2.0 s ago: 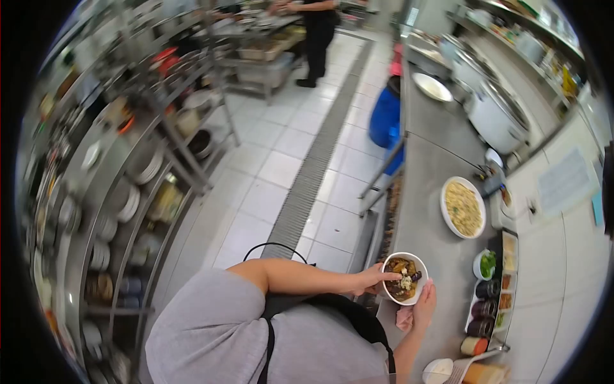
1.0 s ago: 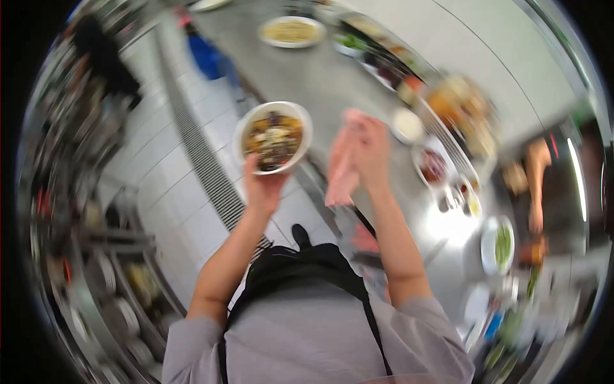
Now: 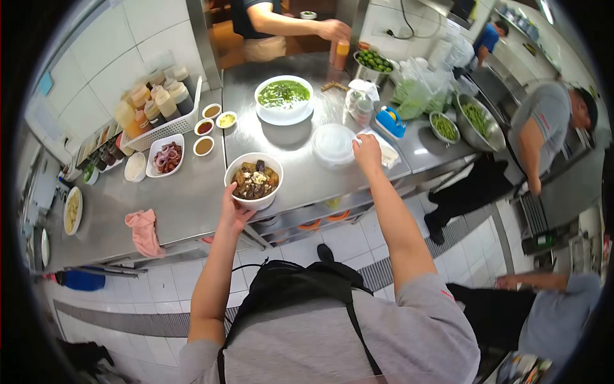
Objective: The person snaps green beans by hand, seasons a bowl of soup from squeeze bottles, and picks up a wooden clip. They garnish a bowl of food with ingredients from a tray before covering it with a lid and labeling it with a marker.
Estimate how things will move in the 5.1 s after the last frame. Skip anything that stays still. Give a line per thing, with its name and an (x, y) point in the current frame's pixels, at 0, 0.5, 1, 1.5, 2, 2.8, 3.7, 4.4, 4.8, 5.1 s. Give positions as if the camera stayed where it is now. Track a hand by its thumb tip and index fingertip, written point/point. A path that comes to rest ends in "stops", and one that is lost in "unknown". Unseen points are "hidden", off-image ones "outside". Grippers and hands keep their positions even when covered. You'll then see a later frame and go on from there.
white takeout tub of food: (254, 180) (267, 168) (273, 161) stops
clear plastic lid: (335, 143) (332, 119) (271, 155) stops
wooden clip: (340, 87) (340, 87) (340, 87) (340, 87) (335, 79) (326, 63) (154, 218) (99, 295) (89, 270) (87, 268)
wooden clip: (327, 86) (327, 86) (327, 86) (327, 86) (327, 84) (318, 115) (207, 216) (116, 264) (113, 268) (112, 268)
left hand: (234, 180)/(246, 185) (233, 164)/(235, 160) (241, 152)/(245, 151) (241, 154)/(244, 151) (216, 180)/(217, 175) (238, 158)/(234, 153) (167, 217)/(172, 211) (103, 292)/(105, 292) (94, 269)/(95, 270) (89, 263)/(92, 266)
right hand: (353, 139)/(357, 137) (343, 100)/(342, 99) (278, 133)/(275, 129) (274, 131)/(273, 119) (335, 80)/(329, 77) (328, 59)/(330, 61) (183, 206)/(187, 203) (103, 262)/(107, 257) stops

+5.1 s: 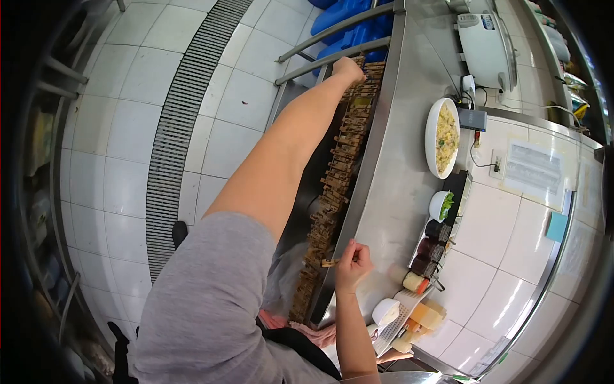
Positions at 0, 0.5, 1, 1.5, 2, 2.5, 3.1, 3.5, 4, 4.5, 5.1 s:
pink cloth: (319, 335) (319, 335) (319, 335) (319, 335) (319, 335) (319, 335) (319, 335) (298, 368) outside (350, 357) (347, 356)
wooden clip: (330, 262) (330, 262) (330, 263) (322, 273) (300, 377) hidden hidden hidden hidden hidden hidden
left hand: (364, 74)/(355, 72) (351, 92)/(348, 91) (250, 133)/(245, 129) (146, 214)/(147, 211) (301, 381)/(293, 375) outside/(309, 379) outside outside outside outside outside
right hand: (352, 238)/(348, 247) (351, 239)/(347, 247) (354, 239)/(351, 248) (349, 260)/(343, 261) (317, 379)/(310, 373) (389, 369)/(393, 367) (381, 355)/(394, 353) (295, 358)/(293, 355) outside (334, 328)/(351, 322) (339, 318)/(355, 316)

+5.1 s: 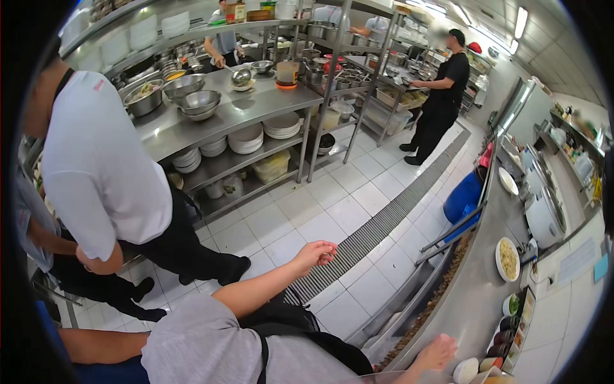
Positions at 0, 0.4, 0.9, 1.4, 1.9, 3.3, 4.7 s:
square white bowl of fried rice: (242, 84) (242, 84) (242, 84) (242, 84) (241, 84) (296, 118) (467, 314)
left hand: (331, 245)/(335, 245) (293, 179)/(297, 181) (229, 129)/(232, 129) (208, 115)/(208, 116) (207, 117)/(206, 119) (287, 105)/(296, 115) (487, 292)/(475, 297)
right hand: (438, 337)/(450, 336) (391, 249)/(399, 248) (299, 141)/(302, 139) (242, 91)/(242, 94) (243, 88)/(245, 90) (318, 97)/(313, 106) (362, 366)/(366, 371)

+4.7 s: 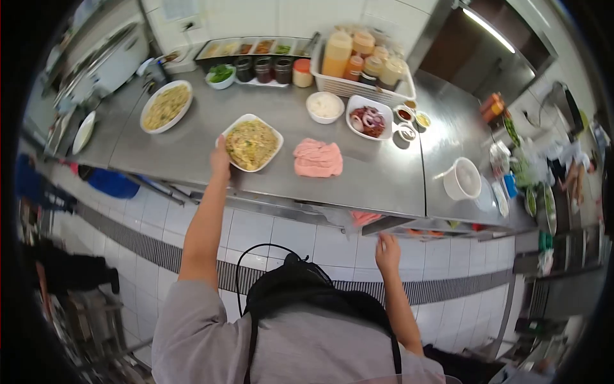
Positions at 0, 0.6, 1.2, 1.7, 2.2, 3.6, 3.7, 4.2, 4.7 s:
pink cloth: (318, 158) (346, 177) (402, 172) (385, 171) (508, 206) (517, 205) stops
left hand: (221, 133)/(227, 143) (359, 166)/(366, 166) (436, 186)/(437, 169) (406, 175)/(401, 170) (524, 214)/(525, 204) (509, 187)/(505, 186) (513, 189)/(509, 190) (510, 184)/(509, 184) (487, 175)/(479, 172)
right hand: (377, 238)/(379, 231) (363, 183)/(370, 166) (472, 282)/(470, 283) (500, 238)/(500, 234) (523, 203)/(521, 201) (518, 237)/(516, 237) (516, 238)/(514, 238) (516, 235)/(515, 236) (509, 191)/(507, 193)

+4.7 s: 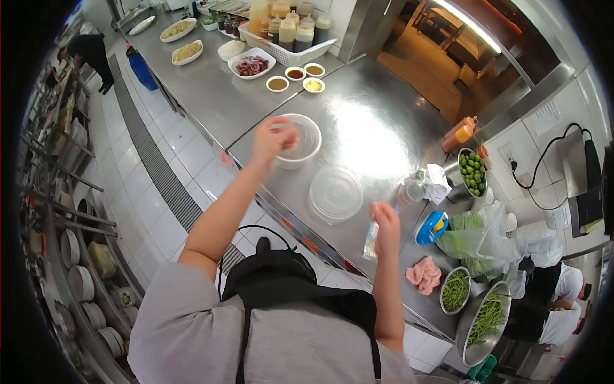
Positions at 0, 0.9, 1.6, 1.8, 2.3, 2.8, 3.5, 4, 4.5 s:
white takeout tub of food: (296, 143) (296, 144) (290, 139) (297, 144) (299, 151) (299, 151) (328, 188) stops
clear plastic lid: (296, 137) (298, 144) (290, 138) (296, 142) (299, 149) (299, 149) (328, 188) stops
black marker: hidden hidden hidden hidden (574, 238) (365, 194) (352, 176) (342, 177) (342, 178)
left hand: (298, 127)/(291, 121) (276, 133)/(271, 127) (283, 118)/(292, 117) (307, 121)/(318, 122) (347, 179)/(364, 163) (320, 225)/(309, 221) (314, 163)/(315, 162) (314, 171)/(304, 185) (313, 171)/(303, 185)
right hand: (373, 207)/(370, 210) (318, 152)/(324, 154) (460, 177)/(461, 176) (570, 201)/(574, 205) (564, 231)/(563, 230) (381, 163)/(371, 184) (339, 158)/(336, 169) (323, 164)/(330, 178) (323, 165)/(329, 178)

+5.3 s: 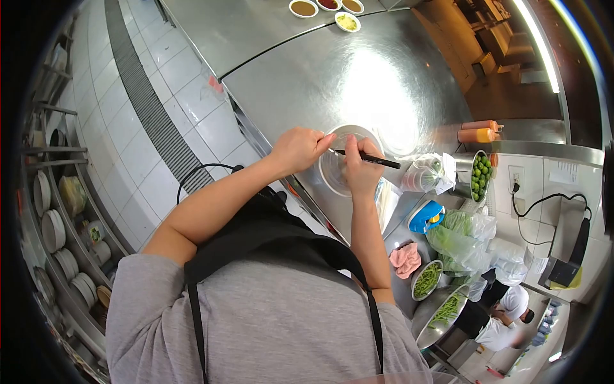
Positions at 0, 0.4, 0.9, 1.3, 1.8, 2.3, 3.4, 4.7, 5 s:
black marker: (367, 157) (370, 158) (372, 159) (372, 160) (373, 162) (375, 163) (383, 167) stops
right hand: (350, 135)/(352, 153) (351, 135)/(354, 153) (354, 136)/(357, 155) (355, 137)/(358, 155) (356, 138)/(359, 158) (359, 140)/(362, 160) (368, 142)/(366, 160) (371, 146)/(372, 166) (371, 147)/(374, 167)

